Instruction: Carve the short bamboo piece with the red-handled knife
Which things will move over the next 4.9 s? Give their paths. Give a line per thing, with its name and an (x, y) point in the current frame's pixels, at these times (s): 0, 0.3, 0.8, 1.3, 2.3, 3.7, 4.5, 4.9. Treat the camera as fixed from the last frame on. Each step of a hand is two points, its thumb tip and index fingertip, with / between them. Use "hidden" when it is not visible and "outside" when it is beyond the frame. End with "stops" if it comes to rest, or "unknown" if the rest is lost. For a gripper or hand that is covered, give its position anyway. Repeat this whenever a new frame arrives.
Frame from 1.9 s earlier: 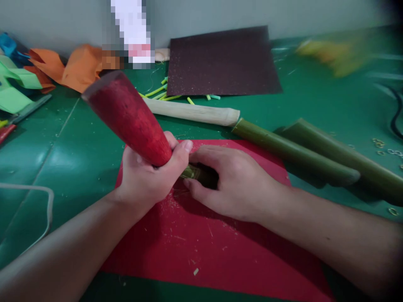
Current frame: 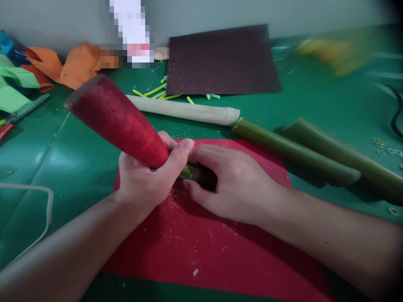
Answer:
red-handled carving knife: (126, 128) (114, 127) (131, 129) (127, 124) (125, 127) hidden (119, 128) (133, 140)
short green bamboo piece: (195, 174) (192, 173) (197, 170) (195, 170) (196, 169) (198, 166) (187, 167) (193, 171)
left hand: (187, 140)/(178, 162) (182, 135)/(175, 164) (186, 142)/(174, 167) (189, 138)/(178, 154) (191, 138)/(180, 158) unknown
right hand: (191, 179)/(187, 172) (190, 177)/(188, 166) (188, 174)/(189, 170) (188, 175)/(188, 165) (190, 174)/(190, 167) (192, 168)/(199, 165) (199, 174)/(189, 162) (202, 179)/(196, 167)

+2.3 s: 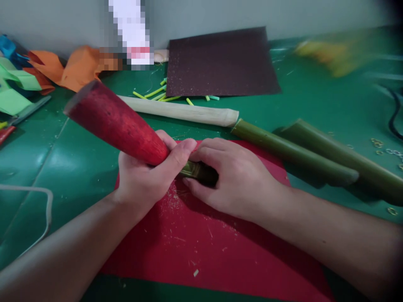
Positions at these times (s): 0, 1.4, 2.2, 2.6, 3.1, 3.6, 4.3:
red-handled carving knife: (126, 129) hidden (120, 131) (134, 142) (128, 144) (134, 144) (128, 146)
short green bamboo piece: (196, 170) (197, 167) (187, 168) (193, 172) (192, 173) (195, 173) (194, 167)
right hand: (190, 175)/(190, 168) (192, 169)/(198, 166) (199, 175)/(189, 163) (202, 180)/(195, 169) (204, 180)/(196, 169) (203, 180)/(195, 168) (198, 178)/(191, 169)

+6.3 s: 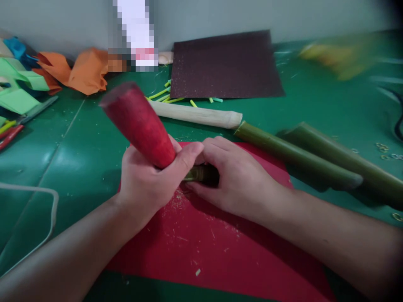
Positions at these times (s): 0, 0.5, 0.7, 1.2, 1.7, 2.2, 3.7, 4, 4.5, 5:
red-handled carving knife: (145, 131) (152, 135) (133, 132) (154, 138) (127, 133) (149, 136) (151, 136) (130, 131) (155, 139) (135, 130)
left hand: (195, 145)/(182, 162) (199, 149)/(183, 168) (194, 140)/(180, 157) (202, 153)/(181, 175) (194, 137)/(181, 158) (201, 152)/(183, 169) (201, 152)/(186, 170) (191, 138)/(181, 154) (207, 155)/(186, 172) (198, 139)/(181, 165)

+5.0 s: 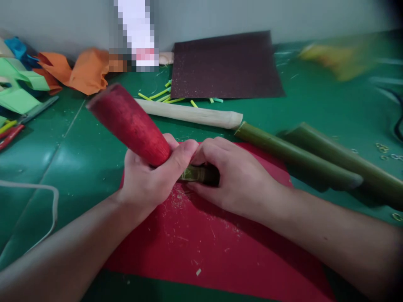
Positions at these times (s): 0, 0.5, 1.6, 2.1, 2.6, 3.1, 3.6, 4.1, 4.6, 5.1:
red-handled carving knife: (137, 131) (128, 130) (135, 134) (154, 135) (151, 135) (148, 135) (147, 128) (145, 134) (139, 130) (118, 125)
short green bamboo piece: (196, 174) (193, 174) (196, 174) (200, 173) (211, 176) (200, 173) (196, 173) (198, 173) (194, 172) (191, 173)
left hand: (199, 140)/(183, 166) (191, 134)/(180, 153) (199, 137)/(182, 165) (201, 147)/(187, 164) unknown

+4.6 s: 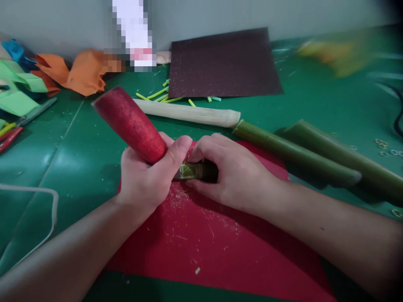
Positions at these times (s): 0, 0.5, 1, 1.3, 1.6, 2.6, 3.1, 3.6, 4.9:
red-handled carving knife: (135, 130) (114, 125) (147, 137) (145, 137) (142, 127) (139, 132) (146, 139) (118, 135) (141, 130)
left hand: (188, 135)/(178, 161) (169, 123)/(163, 162) (200, 147)/(183, 171) (201, 144)/(180, 171) (199, 137)/(176, 172) (198, 142)/(182, 164) (202, 151)/(183, 173) (184, 130)/(177, 152) (195, 138)/(185, 161)

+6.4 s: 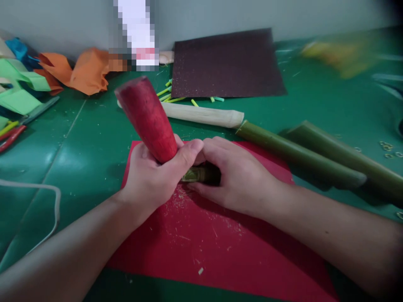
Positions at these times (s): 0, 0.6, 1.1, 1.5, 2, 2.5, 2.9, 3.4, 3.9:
red-handled carving knife: (152, 124) (158, 135) (135, 131) (153, 134) (130, 130) (151, 131) (146, 133) (136, 130) (150, 134)
left hand: (202, 142)/(186, 164) (206, 150)/(187, 170) (195, 138)/(183, 163) (205, 149)/(189, 167) (189, 125)/(176, 154) (203, 147)/(187, 165) (200, 145)/(185, 160) (192, 137)/(176, 170) (199, 149)/(186, 167)

